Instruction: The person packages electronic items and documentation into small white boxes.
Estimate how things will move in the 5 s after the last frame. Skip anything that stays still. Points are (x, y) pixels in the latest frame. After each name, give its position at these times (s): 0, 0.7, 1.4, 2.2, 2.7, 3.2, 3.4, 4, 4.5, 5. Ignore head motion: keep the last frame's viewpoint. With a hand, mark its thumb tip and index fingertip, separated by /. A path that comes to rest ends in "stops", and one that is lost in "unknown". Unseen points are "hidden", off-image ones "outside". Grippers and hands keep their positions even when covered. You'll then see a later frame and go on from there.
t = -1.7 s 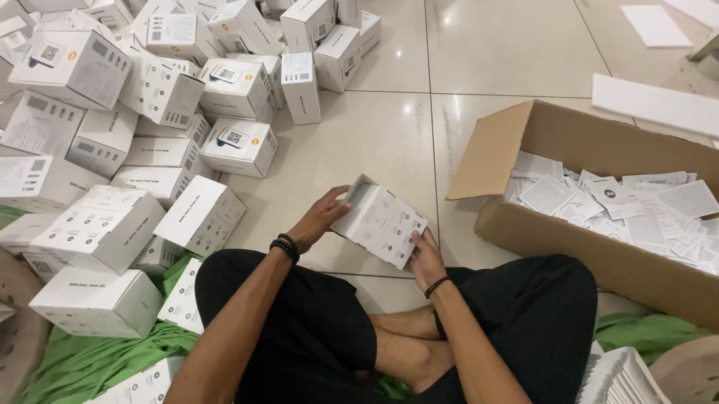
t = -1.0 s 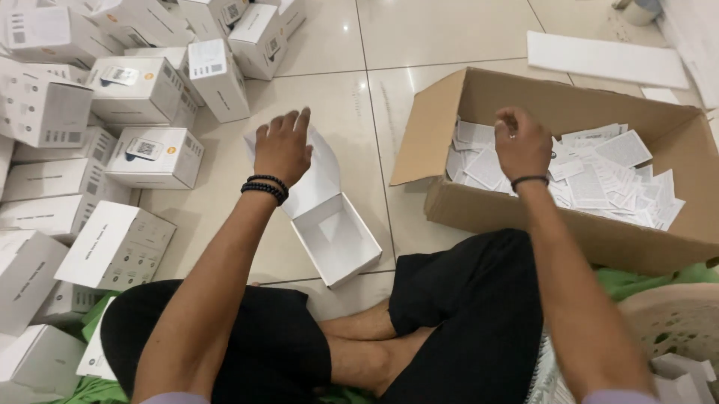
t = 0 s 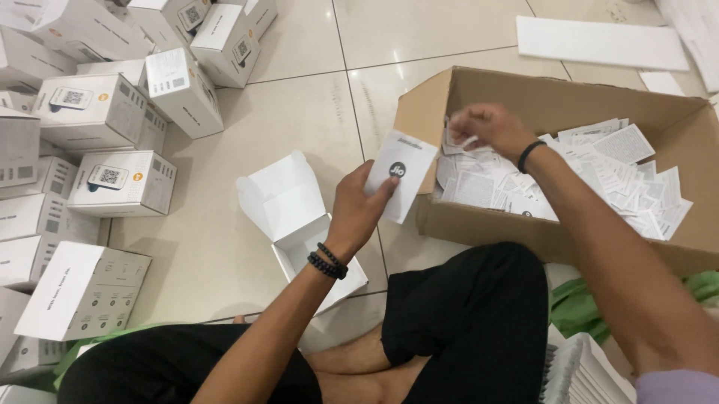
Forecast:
white card with round Jio logo: (399, 175) (315, 263) (257, 221) (527, 141) (566, 154) stops
white QR code leaflets: hidden (388, 145) (307, 286) (317, 266) stops
left hand: (395, 179)/(389, 174) (294, 234)/(278, 209) (231, 218)/(231, 211) (361, 210)/(363, 197) (280, 241)/(284, 235) outside unknown
right hand: (454, 125)/(451, 132) (419, 146)/(417, 146) (333, 294)/(331, 293) (529, 139)/(535, 109) (450, 136)/(450, 132) (223, 357)/(207, 349) outside outside outside outside

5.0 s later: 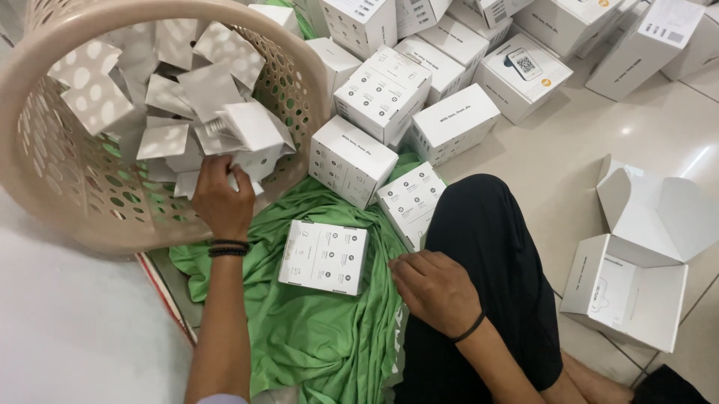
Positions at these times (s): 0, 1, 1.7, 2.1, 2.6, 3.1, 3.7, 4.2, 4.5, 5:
small white product box: (631, 275) (631, 275) (631, 275) (631, 275) (631, 275) (631, 275) (633, 290) (641, 288) stops
folded white cardboard insert with round hole: (253, 135) (504, 157) (561, 227) (530, 211) (530, 211) (530, 211) (530, 211) (530, 211) (524, 218) (658, 326)
folded white cardboard insert with round hole: (242, 163) (356, 168) (344, 205) stops
stepped white cardboard insert with slot: hidden hidden hidden hidden outside (716, 374) (619, 300) (612, 296) (622, 298) hidden
left hand: (238, 166)/(236, 160) (332, 161)/(327, 158) (631, 325)/(644, 297) outside outside outside (620, 268)/(638, 266) (619, 253)/(640, 245) (512, 180)/(516, 180) outside
right hand: (396, 276)/(394, 267) (558, 193)/(547, 189) (609, 260)/(606, 255) outside outside outside (634, 329)/(634, 316) (624, 325)/(621, 322) (641, 325)/(646, 316) (689, 316)/(711, 306)

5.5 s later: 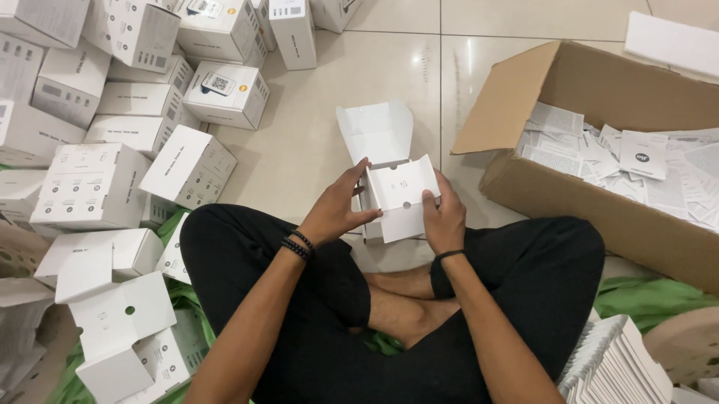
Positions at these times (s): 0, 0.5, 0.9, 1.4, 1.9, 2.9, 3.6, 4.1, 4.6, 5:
small white product box: (380, 157) (380, 157) (380, 157) (382, 188) (387, 192) (373, 165) (369, 172) (389, 165) (384, 175) (387, 179)
folded white cardboard insert with round hole: (402, 191) (396, 192) (392, 195) (388, 203) (393, 211) (388, 193) hidden hidden hidden hidden
left hand: (380, 215)/(366, 157) (374, 208)/(359, 161) (371, 215)/(357, 166) (367, 221)/(358, 173) (389, 227)/(399, 187) (338, 117)/(344, 127) (353, 153)/(363, 153) (369, 175)/(362, 161) (372, 174)/(366, 161) (374, 174)/(369, 154)
right hand: (429, 190)/(436, 169) (402, 215)/(430, 167) (403, 221)/(423, 172) (410, 219)/(417, 185) (406, 232)/(420, 191) (434, 108)/(409, 128) (458, 149)/(424, 148) (427, 184)/(439, 162) (453, 182)/(446, 162) (448, 181)/(446, 170)

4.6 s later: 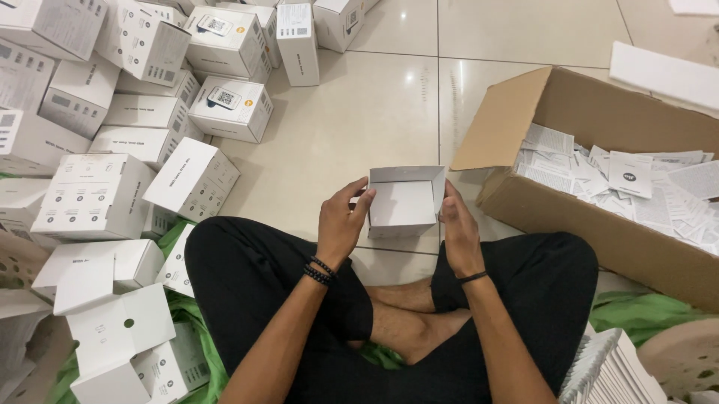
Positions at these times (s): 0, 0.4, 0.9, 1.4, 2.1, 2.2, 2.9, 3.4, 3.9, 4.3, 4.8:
small white product box: (192, 180) (192, 180) (192, 180) (192, 180) (248, 142) (293, 149) (411, 190) (395, 194) (412, 192) stops
white QR code leaflets: hidden hidden hidden hidden hidden hidden hidden hidden hidden (466, 153) (431, 176)
left hand: (372, 191)/(365, 178) (374, 191)/(369, 172) (372, 196)/(373, 192) (332, 191)/(328, 164) (244, 166)/(205, 109) (278, 166)/(253, 108) (343, 180)/(349, 147) (370, 192)/(359, 168) (424, 171)/(418, 151) (442, 148)/(453, 147) (412, 178)/(410, 171)
right hand: (451, 200)/(443, 179) (446, 197)/(442, 187) (447, 194)/(434, 191) (427, 227)/(434, 193) (354, 194)/(361, 154) (363, 183)/(371, 140) (466, 140)/(467, 129) (538, 110)/(540, 104) (580, 147)/(585, 139) (499, 176)/(506, 175) (440, 212)/(462, 183)

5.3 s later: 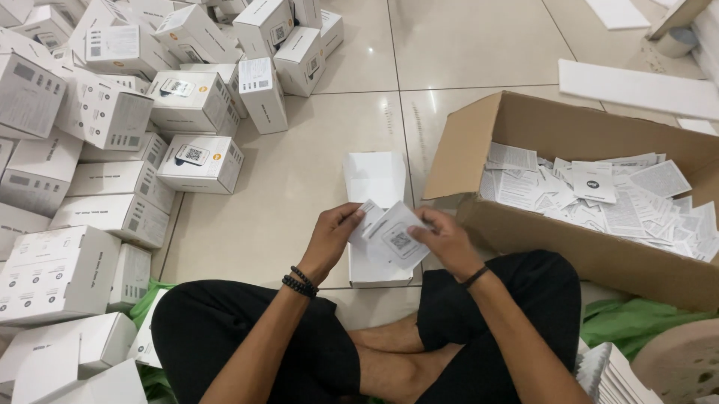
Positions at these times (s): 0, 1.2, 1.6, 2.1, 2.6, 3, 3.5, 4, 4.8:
white QR code leaflets: (397, 237) (374, 251) (374, 251) (374, 251) (374, 251) (374, 251) (374, 251) hidden hidden
stepped white cardboard insert with slot: hidden hidden hidden hidden hidden outside outside (472, 236) (361, 250)
left hand: (359, 213)/(367, 211) (446, 205)/(446, 194) (386, 220)/(384, 213) (364, 246)/(362, 236) (576, 361)/(578, 341) (625, 391)/(634, 372) (630, 375)/(639, 347) (428, 246)/(416, 226) (362, 275)/(335, 249)
right hand: (414, 224)/(410, 220) (504, 172)/(500, 165) (504, 188)/(504, 185) (430, 217)/(435, 213) (623, 369)/(626, 356) outside outside (554, 217)/(519, 210) (372, 232)/(368, 215)

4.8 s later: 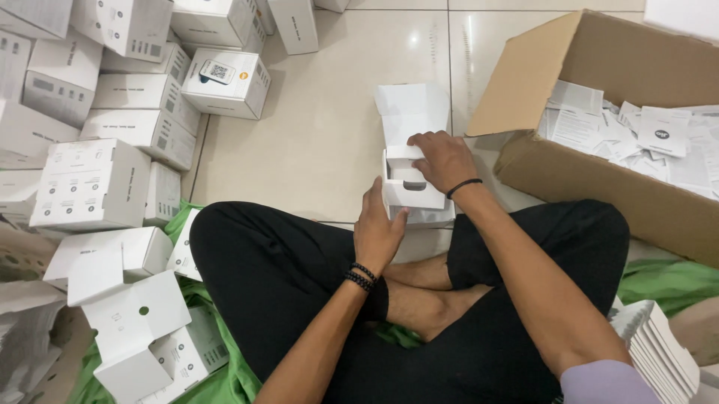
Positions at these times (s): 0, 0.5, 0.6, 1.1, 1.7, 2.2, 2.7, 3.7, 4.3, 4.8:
folded white cardboard insert with round hole: (133, 315) (133, 315) (133, 315) (172, 281) (434, 180) (418, 183) (408, 186) (402, 185) (411, 182) (415, 181)
stepped white cardboard insert with slot: (412, 182) (371, 206) (371, 206) (371, 206) hidden hidden hidden hidden hidden hidden
left hand: (404, 208)/(376, 180) (219, 294)/(207, 282) (148, 321)/(127, 313) (103, 329)/(87, 309) (402, 197)/(393, 136) (395, 179)/(392, 140) (391, 188)/(390, 160) (382, 175)/(380, 153) (387, 179)/(383, 153) (394, 175)/(408, 153)
right hand: (414, 164)/(412, 146) (326, 177)/(322, 166) (240, 230)/(232, 218) (167, 289)/(148, 238) (465, 168)/(460, 165) (445, 184)/(449, 166) (425, 200)/(447, 163) (403, 196)/(406, 156) (411, 186)/(411, 152) (430, 201)/(437, 160)

